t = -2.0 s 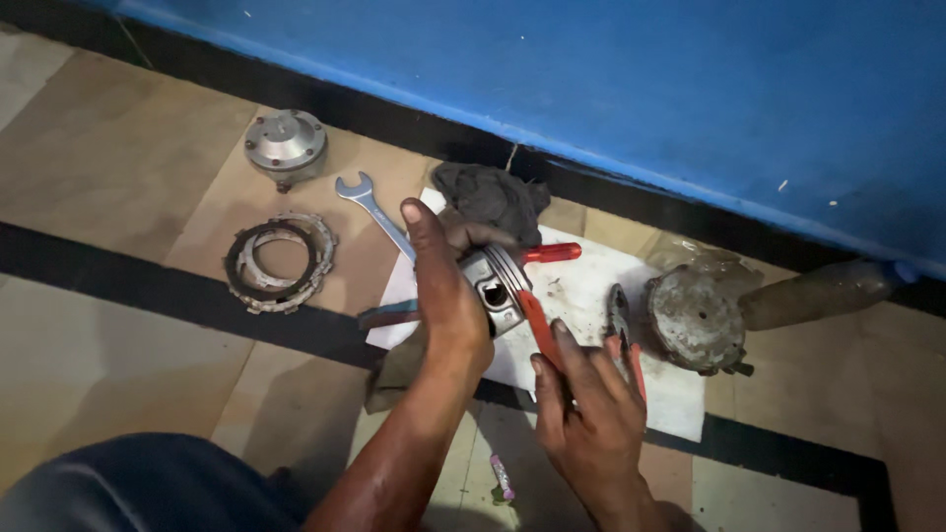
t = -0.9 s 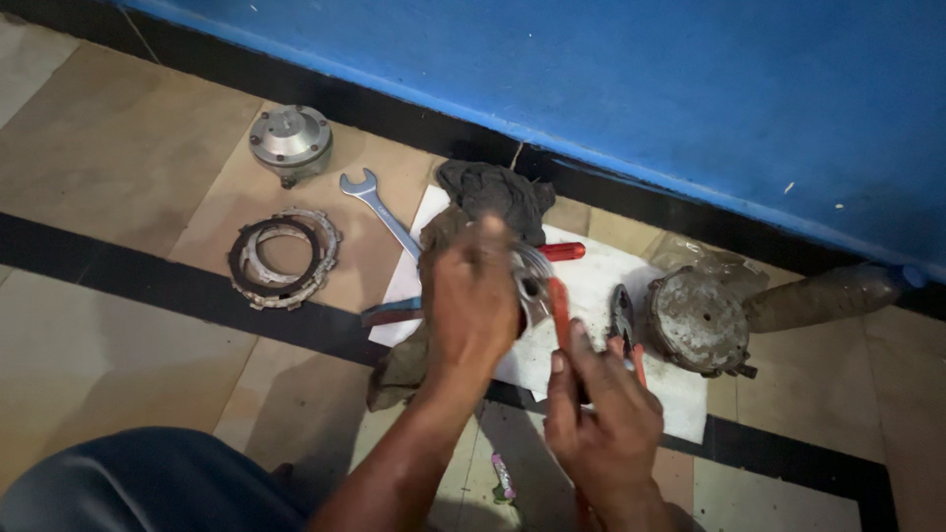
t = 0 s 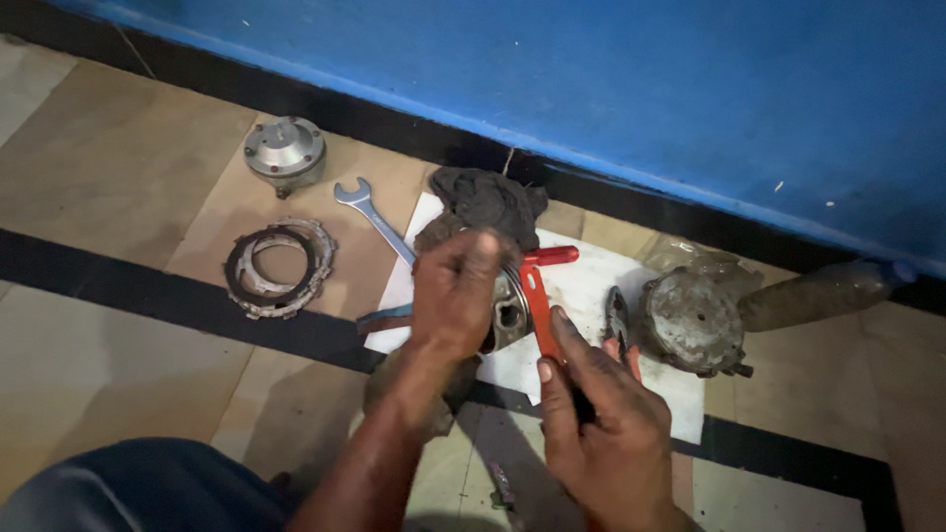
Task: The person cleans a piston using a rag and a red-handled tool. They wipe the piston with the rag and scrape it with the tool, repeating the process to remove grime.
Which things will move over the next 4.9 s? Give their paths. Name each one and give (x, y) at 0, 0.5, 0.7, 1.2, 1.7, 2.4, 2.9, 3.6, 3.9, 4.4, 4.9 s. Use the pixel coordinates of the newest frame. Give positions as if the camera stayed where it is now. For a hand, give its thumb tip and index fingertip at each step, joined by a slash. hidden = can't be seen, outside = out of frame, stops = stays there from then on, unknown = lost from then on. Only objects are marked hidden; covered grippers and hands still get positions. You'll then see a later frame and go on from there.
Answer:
silver metal piston: (507, 306) (490, 287) (488, 288) (494, 286) (529, 323) (483, 285) (492, 288) (484, 279) (484, 280) (516, 294) (483, 281)
red hacksaw blade: (542, 321) (545, 335) (537, 337) (530, 334) (561, 301) (517, 334) (523, 328) (540, 333) (528, 330) (551, 314) (525, 339)
left hand: (497, 236)/(518, 257) (425, 211)/(486, 229) (426, 211)/(488, 230) (443, 205)/(494, 240) (524, 257)/(530, 266) (418, 212)/(484, 243) (427, 220)/(488, 248) (406, 205)/(476, 231) (406, 208)/(474, 234) (474, 227)/(505, 250) (411, 233)/(459, 232)
right hand: (545, 370)/(558, 318) (552, 381)/(564, 340) (547, 388)/(556, 346) (545, 382)/(554, 341) (556, 350)/(575, 302) (521, 379)/(535, 342) (539, 379)/(541, 337) (546, 379)/(558, 344) (542, 377)/(547, 341) (557, 371)/(559, 326) (544, 380)/(534, 347)

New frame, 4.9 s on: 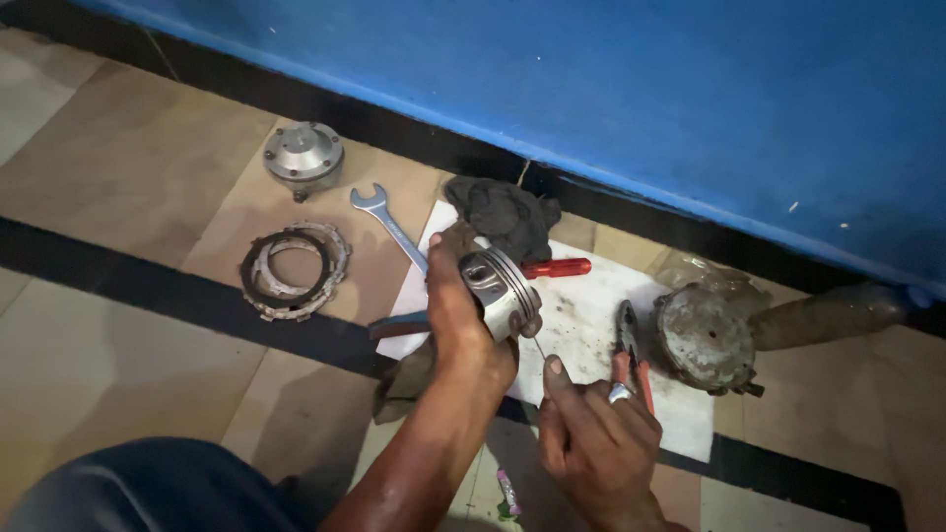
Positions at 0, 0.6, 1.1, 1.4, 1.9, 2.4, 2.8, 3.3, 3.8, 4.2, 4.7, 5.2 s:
silver metal piston: (498, 291) (506, 297) (550, 340) (519, 313) (556, 332) (554, 317) (527, 296) (523, 294) (534, 297) (560, 314) (535, 303) (547, 313)
red hacksaw blade: (540, 350) (562, 345) (582, 340) (562, 348) (590, 339) (580, 336) (604, 336) (565, 346) (566, 338) (587, 320) (564, 328) (579, 315)
left hand: (429, 241)/(475, 242) (447, 255)/(480, 256) (552, 299)/(557, 312) (455, 257)/(521, 266) (532, 298)/(565, 292) (516, 250)/(565, 288) (481, 250)/(524, 251) (481, 254)/(517, 240) (505, 248)/(536, 256) (542, 290)/(547, 261) (509, 261)/(538, 267) (571, 313)/(574, 239)
right hand: (557, 392)/(550, 359) (555, 391)/(551, 351) (587, 387)/(600, 344) (573, 394)/(581, 362) (569, 379)/(601, 331) (581, 370)/(600, 340) (601, 374)/(621, 346) (570, 388)/(582, 355) (571, 380)/(587, 347) (588, 366)/(605, 327) (570, 371)/(584, 337) (586, 359)/(598, 325)

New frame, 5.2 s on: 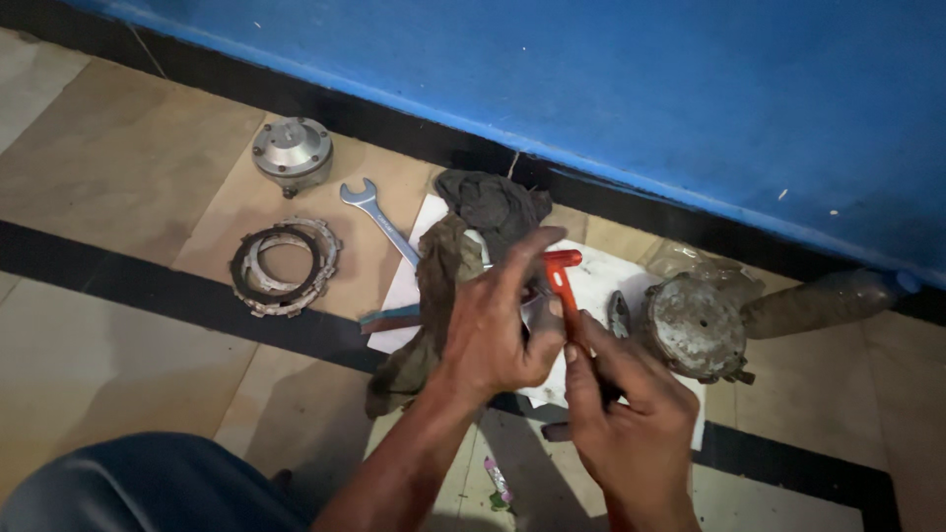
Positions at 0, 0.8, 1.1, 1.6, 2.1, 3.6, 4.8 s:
silver metal piston: (534, 306) (522, 303) (494, 294) (521, 291) (504, 298) (489, 294) (513, 291)
red hacksaw blade: (568, 307) (572, 323) (521, 305) (550, 313) (540, 307) (526, 314) (547, 315)
left hand: (558, 305)/(560, 232) (533, 296)/(530, 243) (458, 249)/(489, 252) (527, 270)/(513, 256) (482, 247)/(488, 256) (443, 236)/(444, 233) (484, 233)/(509, 253)
right hand: (575, 352)/(587, 317) (578, 362)/(592, 331) (533, 347)/(537, 312) (545, 338)/(550, 313) (541, 342)/(552, 314) (528, 353)/(539, 327) (547, 355)/(563, 331)

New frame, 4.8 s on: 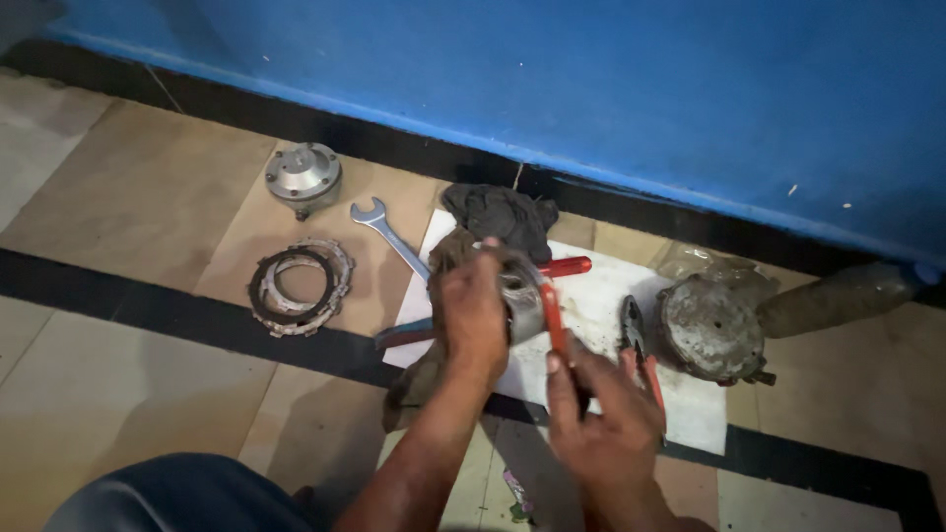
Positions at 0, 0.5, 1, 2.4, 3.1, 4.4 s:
silver metal piston: (520, 300) (491, 294) (553, 326) (524, 285) (505, 289) (539, 299)
red hacksaw blade: (554, 322) (524, 329) (588, 312) (559, 321) (552, 336) (573, 313)
left hand: (489, 244)/(514, 262) (455, 259)/(468, 248) (527, 277)/(544, 300) (484, 255)/(520, 259) (465, 250)/(505, 249) (535, 280)/(531, 279)
right hand: (556, 362)/(570, 337) (530, 367)/(543, 344) (593, 344)/(600, 314) (561, 361)/(571, 329) (558, 374)/(568, 341) (574, 350)/(585, 312)

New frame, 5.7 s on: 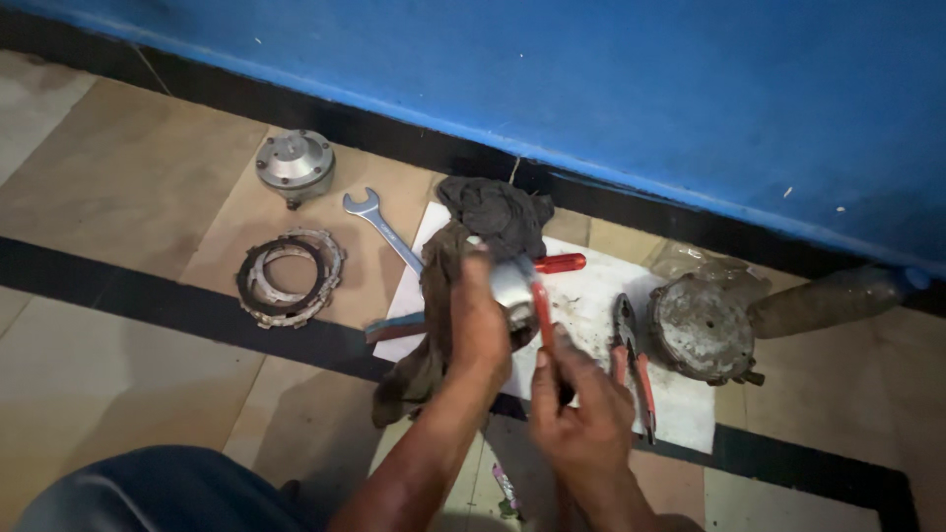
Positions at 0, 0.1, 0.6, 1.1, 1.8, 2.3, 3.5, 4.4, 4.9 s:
silver metal piston: (511, 294) (536, 299) (500, 287) (509, 294) (515, 284) (554, 304) (551, 292) (536, 292) (528, 280)
red hacksaw blade: (544, 319) (570, 312) (535, 324) (541, 321) (538, 323) (598, 309) (592, 308) (569, 312) (556, 311)
left hand: (478, 248)/(512, 272) (519, 258)/(524, 287) (462, 254)/(505, 268) (462, 244)/(498, 247) (486, 246)/(517, 250) (569, 296)/(560, 276) (571, 285)/(546, 268) (532, 251)/(534, 258) (527, 253)/(510, 242)
right hand: (544, 358)/(557, 331) (569, 348)/(584, 315) (538, 363)/(549, 336) (546, 357)/(563, 325) (547, 366)/(558, 336) (589, 345)/(608, 304) (587, 342)/(602, 306) (565, 345)/(582, 302) (553, 356)/(571, 323)

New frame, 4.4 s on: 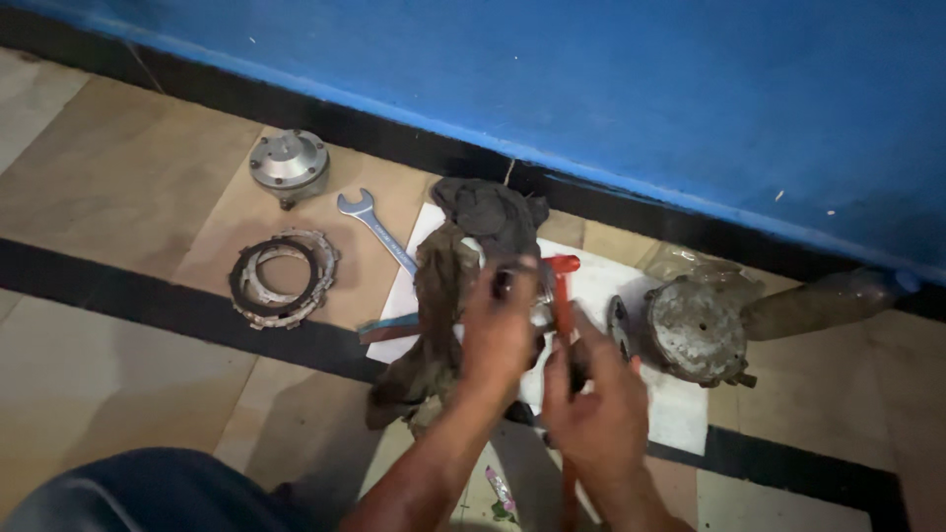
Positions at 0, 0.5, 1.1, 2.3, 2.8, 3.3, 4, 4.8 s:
silver metal piston: (531, 293) (522, 281) (520, 274) (552, 302) (529, 281) (509, 288) (515, 282) (513, 279)
red hacksaw blade: (563, 313) (550, 312) (548, 316) (588, 309) (566, 315) (538, 314) stops
left hand: (527, 252)/(529, 259) (522, 254)/(505, 243) (516, 246)/(509, 244) (580, 322)/(550, 278) (546, 273)/(526, 260) (495, 257)/(502, 261) (495, 247)/(483, 237) (489, 236)/(471, 235)
right hand: (560, 346)/(576, 303) (547, 357)/(565, 324) (545, 359)/(561, 330) (585, 340)/(598, 312) (561, 353)/(578, 325) (535, 357)/(548, 329) stops

